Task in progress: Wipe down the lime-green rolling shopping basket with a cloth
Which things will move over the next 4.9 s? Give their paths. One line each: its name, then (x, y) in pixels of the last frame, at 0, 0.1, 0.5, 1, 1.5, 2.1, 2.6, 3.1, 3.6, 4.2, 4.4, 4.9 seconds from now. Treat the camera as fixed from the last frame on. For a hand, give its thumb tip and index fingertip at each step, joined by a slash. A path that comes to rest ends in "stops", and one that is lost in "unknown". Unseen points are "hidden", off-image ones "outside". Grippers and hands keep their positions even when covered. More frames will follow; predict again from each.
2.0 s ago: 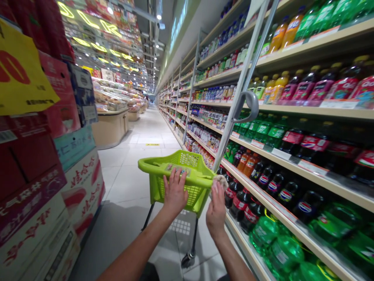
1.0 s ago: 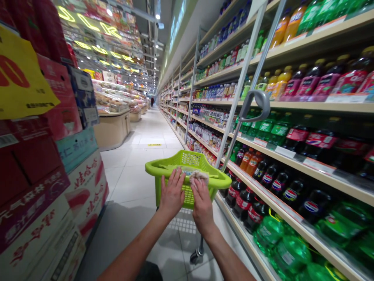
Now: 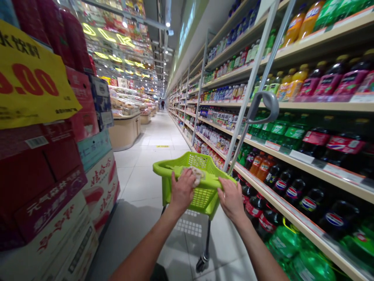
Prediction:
small whitish cloth: (193, 175) (174, 171) (175, 171) (187, 173) (200, 177) (184, 171) (187, 172) (199, 176) (209, 180) (215, 181) (185, 170) (179, 171)
left hand: (188, 186)/(193, 177) (172, 182)/(176, 173) (172, 181)/(178, 172) (182, 184)/(189, 174) (198, 186)/(204, 177) (183, 182)/(189, 171) (186, 183)/(192, 173) (194, 184)/(202, 176) (203, 188)/(212, 180) (209, 189)/(219, 181) (184, 179)/(190, 169) (177, 181)/(184, 169)
right hand: (219, 188)/(217, 178) (218, 188)/(217, 179) (220, 191)/(217, 182) (224, 193)/(222, 181) (225, 194)/(228, 180) (221, 194)/(223, 181) (224, 194)/(226, 181) stops

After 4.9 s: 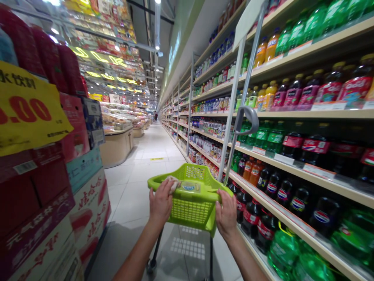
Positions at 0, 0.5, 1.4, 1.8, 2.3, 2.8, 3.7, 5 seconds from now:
small whitish cloth: (172, 184) (182, 183) (164, 179) (169, 179) (158, 177) (180, 180) (208, 187) (224, 180)
left hand: (170, 195)/(176, 182) (182, 192)/(188, 181) (161, 189)/(168, 177) (165, 187)/(171, 176) (159, 187)/(163, 176) (176, 189)/(183, 178) (204, 196)/(210, 182) (186, 202)/(187, 185)
right hand: (218, 202)/(218, 190) (213, 197)/(212, 185) (219, 195)/(216, 186) (219, 195)/(216, 186) (220, 195)/(216, 187) (218, 196)/(215, 187) (218, 195)/(217, 183) (229, 179)/(224, 180)

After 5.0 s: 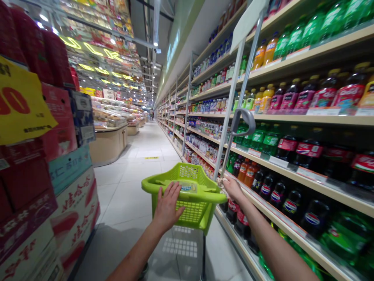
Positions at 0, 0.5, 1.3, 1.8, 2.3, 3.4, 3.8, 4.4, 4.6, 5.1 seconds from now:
lime-green rolling shopping basket: (184, 194) (185, 195) (185, 196) (184, 195) (185, 194) (188, 195) stops
small whitish cloth: (221, 182) (196, 188) (215, 193) (220, 193) (222, 190) (221, 188) (217, 187) (223, 188) (194, 191) (186, 193)
left hand: (181, 205)/(182, 186) (183, 204)/(183, 187) (188, 206)/(187, 187) (186, 206)/(187, 187) (186, 205)/(189, 187) (175, 203)/(176, 186) (173, 204)/(174, 186) (177, 205)/(180, 188) (179, 205)/(182, 189) (173, 206)/(177, 189)
right hand: (226, 181)/(221, 182) (203, 204)/(193, 195) (216, 201)/(214, 196) (220, 200)/(221, 184) (233, 203)/(221, 190) (222, 198)/(216, 184) (215, 194)/(210, 182) (222, 195)/(218, 185) (201, 201)/(193, 192) (197, 203)/(187, 193)

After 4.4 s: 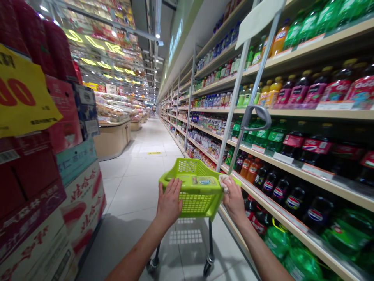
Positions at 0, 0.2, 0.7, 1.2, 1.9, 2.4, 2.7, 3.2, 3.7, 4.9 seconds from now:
lime-green rolling shopping basket: (193, 188) (193, 188) (192, 188) (193, 188) (192, 188) (191, 189) (191, 190) (190, 190) (188, 191) (183, 197)
small whitish cloth: (225, 182) (195, 185) (188, 187) (196, 183) (213, 183) (197, 186) (206, 183) (200, 185) (218, 180) (217, 190)
left hand: (179, 198)/(182, 181) (181, 198)/(184, 182) (175, 199)/(179, 182) (171, 193)/(172, 182) (169, 193)/(171, 184) (173, 195)/(175, 186) (176, 196)/(177, 188) (178, 197)/(178, 188) (180, 200)/(179, 192) (192, 205)/(188, 190)
right hand: (223, 189)/(219, 179) (203, 195)/(195, 186) (198, 196)/(189, 186) (202, 192)/(195, 183) (214, 192)/(213, 178) (204, 194)/(197, 183) (210, 192)/(204, 180) (208, 193)/(201, 182) (217, 187)/(213, 177) (219, 200)/(216, 188)

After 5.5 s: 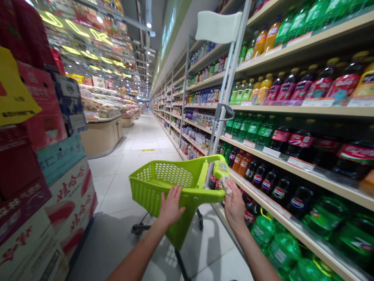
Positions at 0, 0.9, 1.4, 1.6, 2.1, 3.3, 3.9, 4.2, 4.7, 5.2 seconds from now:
lime-green rolling shopping basket: (174, 192) (173, 193) (172, 194) (173, 193) (173, 194) (176, 195) (178, 197) stops
small whitish cloth: (226, 184) (214, 190) (200, 207) (205, 199) (221, 180) (222, 199) (234, 189) (220, 201) (223, 195) (220, 188)
left hand: (183, 205)/(182, 186) (184, 209)/(188, 188) (187, 209)/(191, 189) (181, 208)/(184, 188) (181, 212)/(183, 189) (178, 216)/(180, 193) (176, 217)/(178, 195) (176, 217)/(179, 196) (172, 217)/(174, 196) (174, 221)/(176, 199)
right hand: (228, 193)/(227, 181) (214, 206)/(206, 200) (206, 217)/(199, 212) (213, 210)/(205, 203) (219, 194)/(213, 184) (228, 211)/(219, 201) (234, 206)/(230, 193) (223, 217)/(215, 206) (226, 213)/(218, 200) (218, 201)/(211, 189)

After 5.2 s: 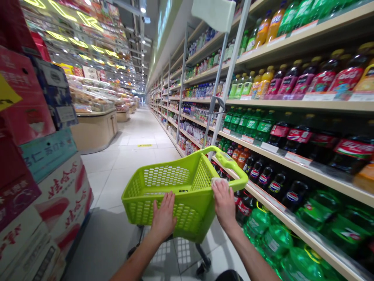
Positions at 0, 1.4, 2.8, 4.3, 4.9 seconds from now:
small whitish cloth: (219, 183) (201, 194) (167, 215) (165, 202) (179, 197)
left hand: (172, 216)/(174, 194) (162, 221)/(166, 198) (131, 228)/(138, 206) (132, 220)/(143, 197) (149, 216)/(158, 196)
right hand: (217, 196)/(210, 185) (204, 208)/(196, 199) (169, 223)/(159, 219) (161, 217)/(156, 212) (179, 213)/(173, 206)

